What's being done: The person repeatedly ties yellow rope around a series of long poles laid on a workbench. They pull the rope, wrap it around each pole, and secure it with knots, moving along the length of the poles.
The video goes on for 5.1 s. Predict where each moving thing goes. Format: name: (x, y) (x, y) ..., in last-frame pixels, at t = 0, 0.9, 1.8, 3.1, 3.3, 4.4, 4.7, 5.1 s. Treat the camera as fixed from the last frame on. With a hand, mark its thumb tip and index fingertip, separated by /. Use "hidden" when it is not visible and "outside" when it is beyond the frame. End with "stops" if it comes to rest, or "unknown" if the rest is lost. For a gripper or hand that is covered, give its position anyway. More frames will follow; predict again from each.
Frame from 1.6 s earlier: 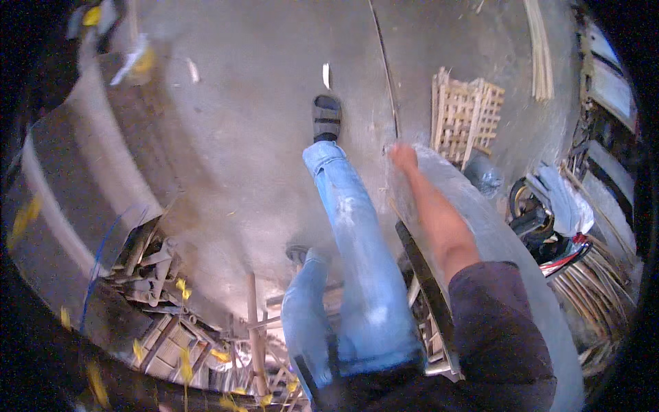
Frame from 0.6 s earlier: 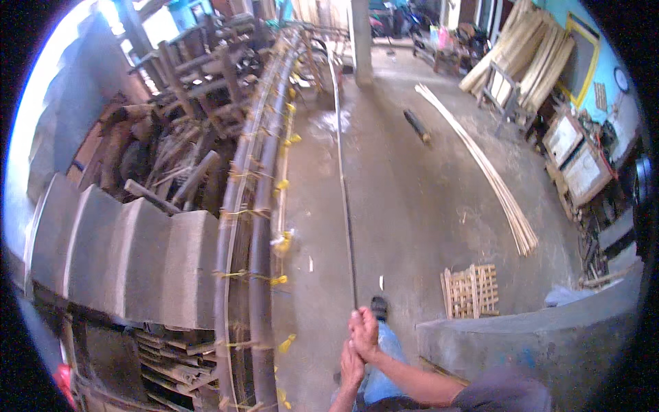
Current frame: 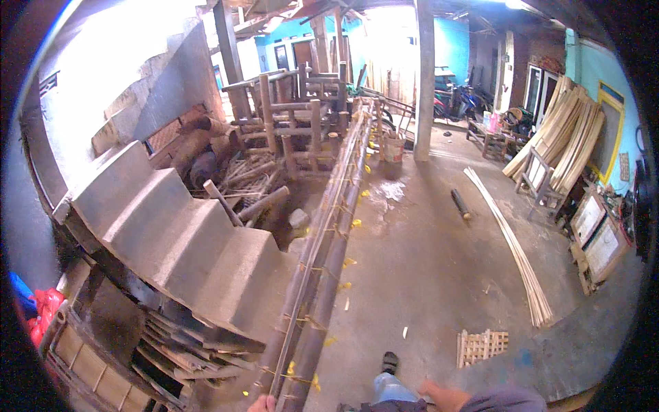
long thin bamboo strip: (321, 232) (322, 205) (322, 205) (350, 157) (349, 166) (356, 138) (356, 123) (356, 123)
yellow rope bundle: hidden hidden hidden (369, 128) (369, 128) (368, 132) (337, 118) (339, 124)
yellow rope bundle: hidden hidden hidden (348, 118) (348, 118) (358, 113) (378, 133) hidden
left hand: (272, 398)/(274, 400) (404, 236)/(402, 236) (364, 116)/(363, 117) (355, 124)/(357, 129) (355, 128)/(354, 131) (359, 128)/(358, 129) (345, 119)/(348, 123) (337, 134)/(335, 139)
right hand: (414, 386)/(418, 381) (414, 247)/(413, 248) (427, 215)/(429, 219) (361, 99)/(361, 104) (375, 128)/(373, 132) (356, 118)/(356, 122) (375, 134)/(373, 137) (383, 130)/(382, 133)

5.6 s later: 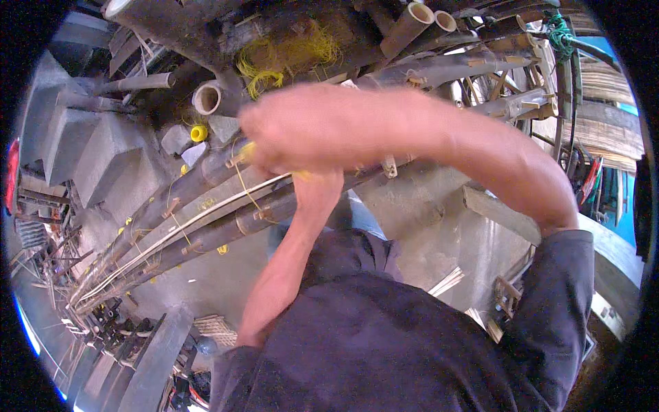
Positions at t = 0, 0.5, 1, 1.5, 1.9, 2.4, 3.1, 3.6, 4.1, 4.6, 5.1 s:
long thin bamboo strip: (257, 186) (238, 196) (238, 196) (190, 220) (203, 206) (202, 215) (233, 194) (233, 194) (187, 206) (169, 234) (169, 234)
yellow rope bundle: (231, 122) (245, 125) (245, 125) (245, 125) (245, 125) (245, 125) (245, 125) hidden hidden hidden hidden
yellow rope bundle: (248, 153) (267, 115) (285, 84) (253, 121) (253, 121) (253, 121) (253, 121) hidden hidden hidden hidden
yellow rope bundle: hidden (340, 236) (357, 202) (357, 202) (357, 202) (357, 202) (357, 202) (357, 202) hidden hidden hidden
yellow rope bundle: (222, 249) (222, 249) (222, 249) (145, 292) (134, 246) (160, 233) (155, 179) (135, 223) (135, 223) (135, 223) hidden
yellow rope bundle: (185, 170) (185, 170) (185, 170) (185, 170) (185, 170) (215, 290) (206, 265) stops
yellow rope bundle: hidden hidden hidden (180, 266) (180, 266) (180, 266) (180, 266) (180, 266) (98, 218) (135, 192) hidden
yellow rope bundle: hidden hidden hidden hidden hidden hidden hidden (109, 244) (141, 269) (172, 289) (165, 286)
left hand: (342, 151)/(336, 144) (341, 137)/(344, 144) (261, 83)/(256, 86) (187, 227)/(187, 217) (199, 225)/(195, 212) (191, 226)/(191, 220) (159, 155)/(165, 153) (122, 240)/(124, 230) (160, 248)/(162, 243) (126, 195)/(133, 204) (101, 200)/(111, 192)
right hand: (291, 163)/(265, 154) (343, 224)/(336, 218) (329, 254)/(305, 237) (143, 282)/(143, 270) (158, 250)/(157, 243) (186, 272)/(185, 266) (222, 218)/(210, 212) (173, 280)/(179, 269) (139, 196)/(147, 190) (178, 290)/(183, 289) (168, 226)/(167, 221)

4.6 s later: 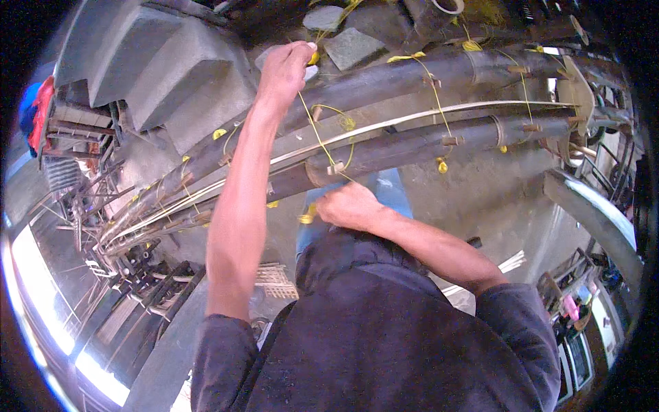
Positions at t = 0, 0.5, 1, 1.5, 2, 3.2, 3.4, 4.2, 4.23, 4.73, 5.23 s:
long thin bamboo strip: (299, 152) (299, 152) (299, 152) (243, 167) (249, 165) (251, 161) (251, 161) (227, 172) (228, 172) (188, 196) (164, 209)
yellow rope bundle: (308, 215) (312, 207) (317, 197) (317, 197) hidden hidden hidden hidden hidden hidden hidden
yellow rope bundle: (273, 204) (273, 204) (273, 204) (273, 204) (257, 171) (179, 67) (242, 158) (242, 158) (242, 158) hidden hidden
yellow rope bundle: hidden hidden hidden (202, 144) (202, 144) (202, 144) (202, 144) (206, 241) (214, 249) (209, 226) hidden
yellow rope bundle: hidden hidden hidden hidden hidden hidden hidden hidden hidden (204, 94) (158, 163)
left hand: (312, 49)/(314, 67) (234, 58)/(247, 56) (164, 144)/(173, 137) (233, 178)/(233, 161) (239, 177)/(239, 157) (167, 49)/(183, 49) (170, 120)/(178, 106) (202, 191)/(202, 187) (202, 191)/(203, 187) (194, 116)/(202, 123) (174, 204)/(177, 192)
right hand: (324, 217)/(330, 216) (417, 101)/(416, 94) (387, 117)/(386, 108) (248, 222)/(255, 219) (232, 212)/(238, 209) (255, 245)/(245, 227) (233, 242)/(229, 224) (202, 219)/(211, 218) (211, 229)/(218, 227) (216, 206)/(209, 200) (170, 233)/(172, 227)

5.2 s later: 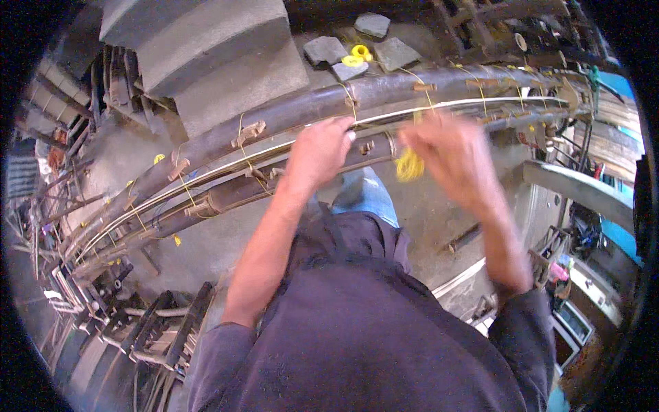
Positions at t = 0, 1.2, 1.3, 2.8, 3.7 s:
long thin bamboo strip: (360, 123) (254, 151) stops
yellow rope bundle: (410, 163) (339, 82) (339, 82) hidden hidden
yellow rope bundle: hidden (289, 195) (289, 195) (215, 146) hidden
left hand: (355, 127)/(350, 115) (215, 127)/(209, 135) (218, 136)/(213, 137) (250, 156)/(249, 153) (174, 109)/(179, 96)
right hand: (382, 159)/(379, 152) (380, 220)/(377, 202) (380, 224)/(378, 206) (228, 164)/(239, 162) (221, 231)/(223, 222)

